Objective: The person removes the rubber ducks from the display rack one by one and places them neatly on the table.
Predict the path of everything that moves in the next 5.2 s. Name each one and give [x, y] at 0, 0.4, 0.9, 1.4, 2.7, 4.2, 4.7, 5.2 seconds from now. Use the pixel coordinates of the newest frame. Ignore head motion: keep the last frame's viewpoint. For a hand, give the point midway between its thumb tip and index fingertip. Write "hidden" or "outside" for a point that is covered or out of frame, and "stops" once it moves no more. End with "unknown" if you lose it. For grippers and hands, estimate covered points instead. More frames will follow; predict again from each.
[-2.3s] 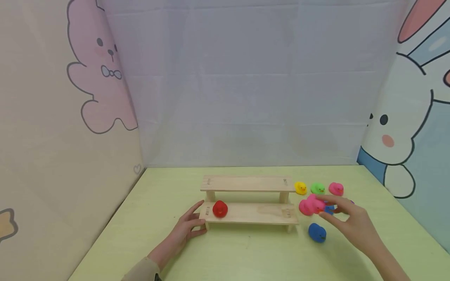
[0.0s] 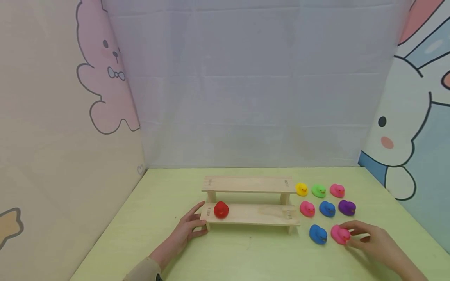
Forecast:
red rubber duck: [221, 210] [221, 210] [221, 210] [221, 210] [221, 210] [221, 210] [220, 211] [233, 212]
right hand: [340, 234] [341, 234] [337, 224] [313, 209] [226, 204] [219, 210] [218, 210] [231, 211]

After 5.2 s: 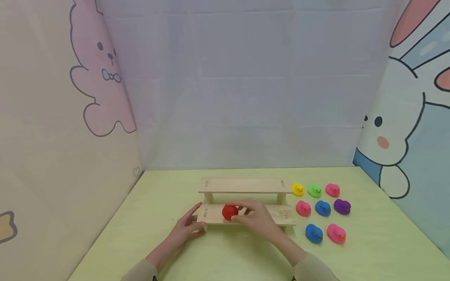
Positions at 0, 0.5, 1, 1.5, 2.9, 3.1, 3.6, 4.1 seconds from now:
red rubber duck: [230, 212] [259, 210] [296, 210] [334, 215] [359, 225] [358, 225] [355, 228] [358, 232]
right hand: [227, 211] [259, 210] [297, 211] [335, 215] [361, 225] [360, 225] [357, 227] [359, 230]

